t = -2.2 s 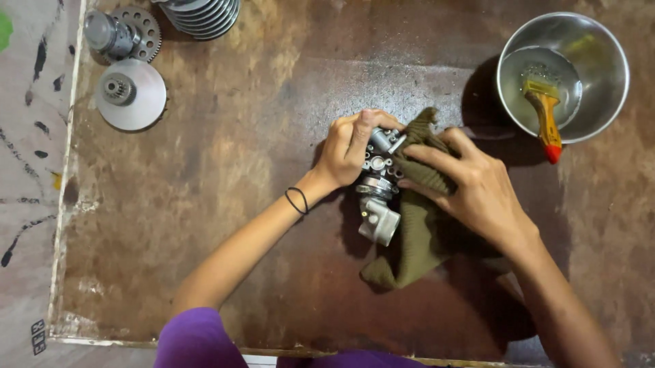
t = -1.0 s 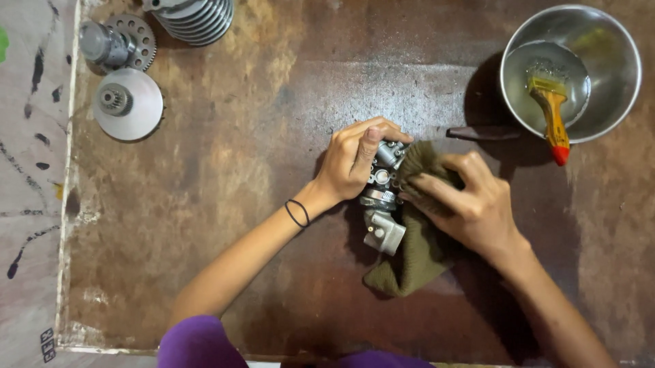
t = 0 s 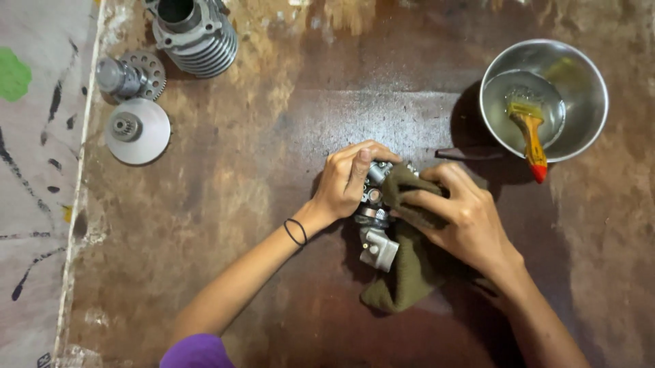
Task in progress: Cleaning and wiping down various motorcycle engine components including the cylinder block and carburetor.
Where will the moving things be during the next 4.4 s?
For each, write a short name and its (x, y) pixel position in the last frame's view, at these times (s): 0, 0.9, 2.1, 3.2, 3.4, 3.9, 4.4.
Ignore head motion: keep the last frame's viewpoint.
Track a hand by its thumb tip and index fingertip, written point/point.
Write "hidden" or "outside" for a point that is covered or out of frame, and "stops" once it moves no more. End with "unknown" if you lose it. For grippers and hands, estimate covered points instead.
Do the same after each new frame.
silver metal carburetor: (374, 206) (369, 212) (408, 223) (401, 197) (385, 170) (381, 161) (378, 152)
olive green cloth: (412, 250) (405, 244) (433, 243) (422, 257) (406, 253) (393, 258) (403, 235)
left hand: (367, 150)/(392, 160) (335, 134)/(342, 101) (393, 230)/(419, 169) (410, 250)/(424, 167) (390, 205)/(412, 149) (387, 191)/(387, 124) (394, 186)/(383, 118)
right hand: (402, 216)/(409, 189) (376, 168)/(374, 162) (464, 190)/(436, 174) (425, 198)/(436, 197) (413, 202)/(416, 192) (380, 182)/(387, 149) (395, 183)/(416, 154)

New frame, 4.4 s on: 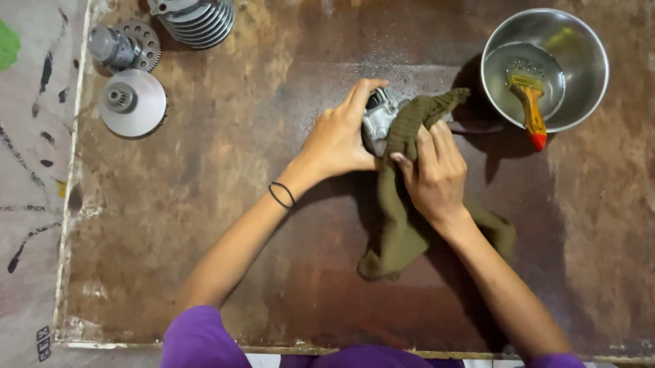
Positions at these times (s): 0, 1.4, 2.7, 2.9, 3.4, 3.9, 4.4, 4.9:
silver metal carburetor: (379, 121) (380, 112) stops
olive green cloth: (402, 204) (403, 183) (384, 181) (385, 179) (389, 182) stops
left hand: (395, 156)/(384, 84) (387, 149)/(367, 81) (384, 121)/(381, 90) (385, 121)/(381, 90) (386, 120)/(382, 87) (388, 121)/(382, 87) (383, 118)/(378, 85) (391, 122)/(385, 86)
right hand: (395, 153)/(417, 123) (451, 92)/(423, 108) (397, 167)/(411, 132) (400, 156)/(407, 129) (405, 153)/(406, 130) (399, 165)/(409, 127) (398, 158)/(403, 134) (396, 157)/(403, 131)

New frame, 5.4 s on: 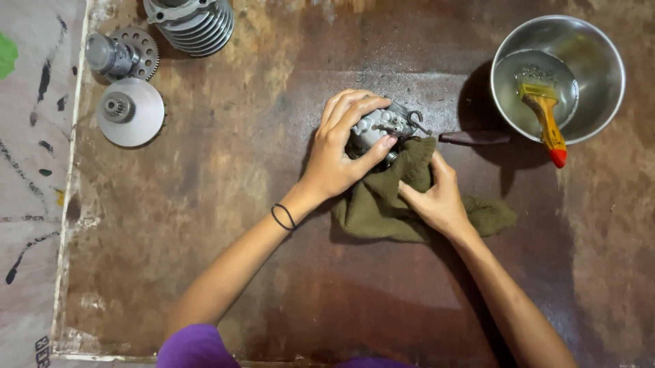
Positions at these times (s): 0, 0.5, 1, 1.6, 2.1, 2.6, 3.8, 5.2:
silver metal carburetor: (382, 126) (380, 129) (380, 136) (375, 136) (375, 132) (376, 137) (391, 134) (434, 193)
olive green cloth: (388, 201) (424, 186) (388, 205) (398, 197) (399, 186) (411, 202) (367, 172) (381, 182)
left hand: (391, 142)/(384, 104) (389, 143)/(381, 104) (380, 139)/(373, 103) (376, 135)/(369, 102) (379, 134)/(372, 103) (378, 136)/(370, 102) (357, 180)/(350, 139) (375, 193)/(380, 171)
right hand: (399, 179)/(406, 146) (452, 171)/(466, 138) (397, 218)/(409, 195) (414, 196)/(416, 169) (414, 156)/(424, 124) (425, 205)/(430, 180) (433, 175)/(450, 118) (420, 236)/(473, 168)

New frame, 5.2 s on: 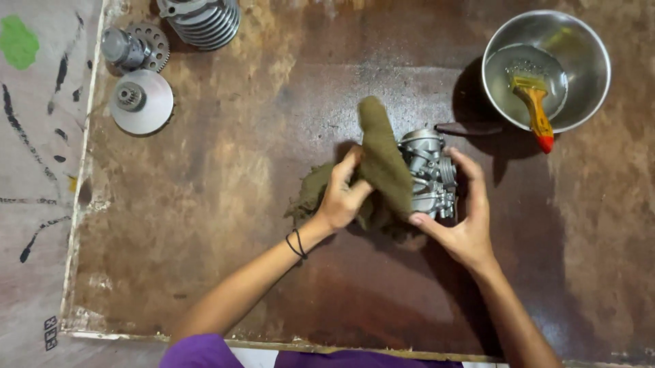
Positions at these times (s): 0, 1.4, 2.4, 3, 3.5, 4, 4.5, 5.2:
silver metal carburetor: (428, 176) (432, 184) (428, 189) (429, 191) (427, 198) (430, 197) (430, 200) (414, 223)
olive green cloth: (379, 169) (304, 229) (324, 248) (372, 164) (381, 175) (384, 174) (387, 184) (404, 155)
left hand: (373, 179)/(379, 158) (278, 300)/(263, 270) (389, 207)/(386, 176) (349, 183)/(363, 178) (382, 239)/(388, 208) (381, 207)/(356, 204) (388, 222)/(384, 197) (398, 205)/(403, 175)
right hand: (414, 217)/(464, 152) (434, 179)/(460, 145) (427, 190)/(465, 151) (448, 193)/(457, 148) (407, 220)/(440, 162) (405, 207)/(437, 151) (403, 224)/(440, 163) (395, 237)/(441, 181)

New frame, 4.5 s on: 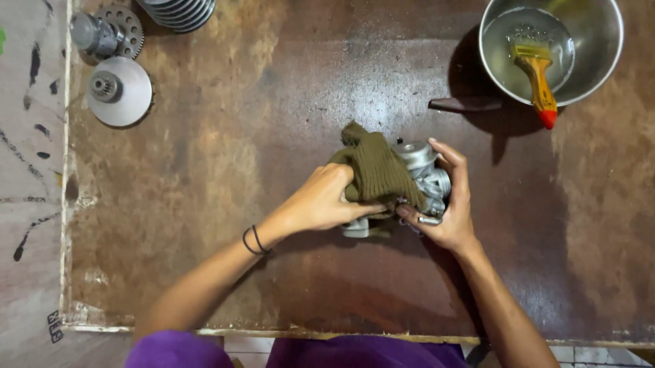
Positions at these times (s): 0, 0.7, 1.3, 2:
silver metal carburetor: (425, 185) (408, 209) (399, 203) (395, 202)
olive green cloth: (377, 171) (392, 139) (389, 129) (381, 129)
left hand: (381, 209)/(376, 183) (391, 192)/(394, 159) (406, 150)/(420, 151) (387, 155)/(387, 143)
right hand: (396, 211)/(435, 145) (390, 224)/(436, 164) stops

